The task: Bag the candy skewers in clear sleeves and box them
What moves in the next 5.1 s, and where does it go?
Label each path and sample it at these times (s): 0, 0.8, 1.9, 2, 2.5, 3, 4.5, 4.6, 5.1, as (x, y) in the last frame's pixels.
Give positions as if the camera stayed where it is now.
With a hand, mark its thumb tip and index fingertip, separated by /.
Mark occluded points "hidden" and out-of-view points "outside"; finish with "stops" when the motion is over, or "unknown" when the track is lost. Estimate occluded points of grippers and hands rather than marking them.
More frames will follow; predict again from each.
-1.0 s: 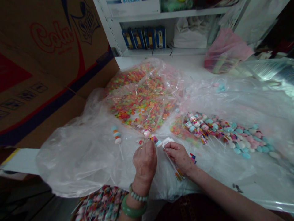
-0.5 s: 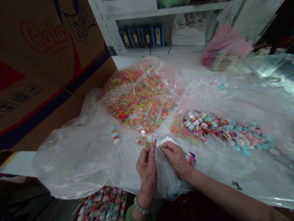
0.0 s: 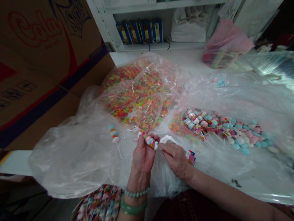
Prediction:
left hand: (142, 135)/(148, 133) (147, 132)/(148, 133) (147, 133)/(148, 133) (148, 134)/(150, 133) (148, 134)/(149, 132) (147, 131)/(148, 131) (142, 134)/(144, 131) (143, 133)/(144, 131) (150, 133)/(153, 132)
right hand: (164, 151)/(156, 148) (165, 148)/(163, 152) (162, 148)/(159, 151) (162, 148)/(159, 150) (163, 145)/(161, 148) (160, 148)/(159, 149) (162, 151)/(163, 153) (162, 151)/(163, 152) (163, 148)/(164, 150)

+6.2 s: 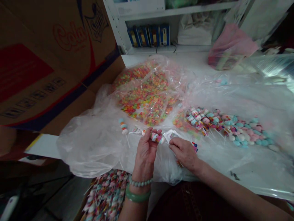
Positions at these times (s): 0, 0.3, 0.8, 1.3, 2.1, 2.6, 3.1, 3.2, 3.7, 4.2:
pink-topped marshmallow candy skewer: (155, 137) (155, 140) (156, 141) (155, 135) (151, 141) (153, 144) (140, 153) (154, 152) (162, 150) (133, 155)
clear printed candy sleeve: (148, 134) (149, 137) (151, 138) (153, 133) (149, 139) (152, 144) (139, 151) (154, 149) (162, 148) (132, 153)
left hand: (152, 128)/(152, 130) (152, 131)/(151, 134) (152, 132)/(155, 134) (163, 137)/(164, 135) (161, 144)/(164, 144) (168, 143)/(170, 149) (151, 165)/(157, 172) (159, 165)/(164, 175) (160, 161)/(161, 166) (136, 165)/(140, 167)
right hand: (170, 146)/(171, 149) (172, 147)/(172, 151) (170, 150)/(169, 154) (166, 146)/(167, 151) (169, 153)/(164, 156) unknown

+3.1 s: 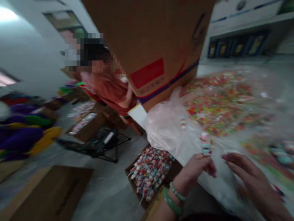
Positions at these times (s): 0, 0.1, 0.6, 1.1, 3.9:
pink-topped marshmallow candy skewer: (206, 145) (219, 152) (225, 157) (191, 144) (186, 146)
clear printed candy sleeve: (205, 142) (220, 150) (226, 155) (192, 142) (186, 144)
gold twist tie: hidden hidden hidden (211, 140) (186, 159)
left hand: (218, 161)/(219, 173) (226, 166)/(227, 180) (221, 166)/(217, 170) (194, 153)/(194, 157) (190, 158)/(189, 162)
right hand: (226, 162)/(223, 156) (227, 163)/(223, 159) (232, 167)/(228, 164) (215, 146)/(211, 147) (189, 162)/(183, 159)

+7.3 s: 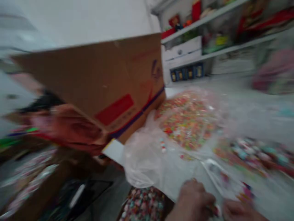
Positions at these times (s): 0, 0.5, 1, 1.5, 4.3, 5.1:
blue-topped marshmallow candy skewer: (164, 147) (164, 147) (164, 147) (164, 147) (183, 172) (204, 180)
clear printed candy sleeve: hidden hidden hidden hidden (181, 199) (176, 169)
left hand: outside/(220, 219) (220, 183)/(218, 171) (198, 181)/(196, 179) (188, 182)/(188, 182) (176, 184)/(181, 191) (175, 169)/(175, 168)

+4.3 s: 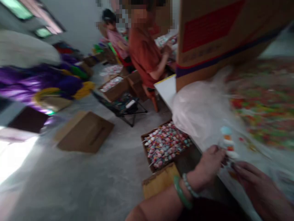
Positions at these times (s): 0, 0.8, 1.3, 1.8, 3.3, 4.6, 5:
blue-topped marshmallow candy skewer: (229, 145) (260, 170) (252, 173) (247, 168) (237, 158) (232, 154) (226, 154)
clear printed candy sleeve: (228, 165) (229, 139) (240, 149) (242, 147) (240, 148) (234, 146) (229, 147)
left hand: (232, 151)/(232, 159) (226, 137)/(229, 137) (239, 142)/(238, 143) (248, 151)/(248, 149) (260, 159)/(254, 162) (244, 151)/(241, 152) (233, 144)/(232, 142)
right hand: (233, 164)/(232, 165) outside/(292, 214) outside/(284, 211) (280, 202)/(275, 206) (261, 181)/(253, 182) (251, 173)/(249, 178) (248, 175)/(248, 181)

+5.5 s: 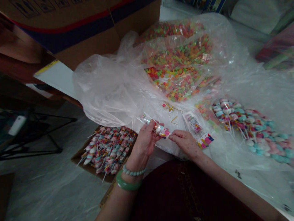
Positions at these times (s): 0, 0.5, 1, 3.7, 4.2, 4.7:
blue-topped marshmallow candy skewer: (160, 130) (163, 126) (155, 122) (125, 122) (166, 132) (182, 129)
clear printed candy sleeve: (154, 125) (159, 122) (153, 119) (124, 121) (164, 129) (184, 126)
left hand: (156, 120)/(158, 123) (163, 121)/(165, 123) (161, 121)/(166, 124) (121, 96)/(130, 93) (181, 143)/(181, 132) (178, 141)/(176, 145)
right hand: (170, 136)/(174, 143) (170, 135)/(173, 143) (169, 136)/(168, 142) unknown

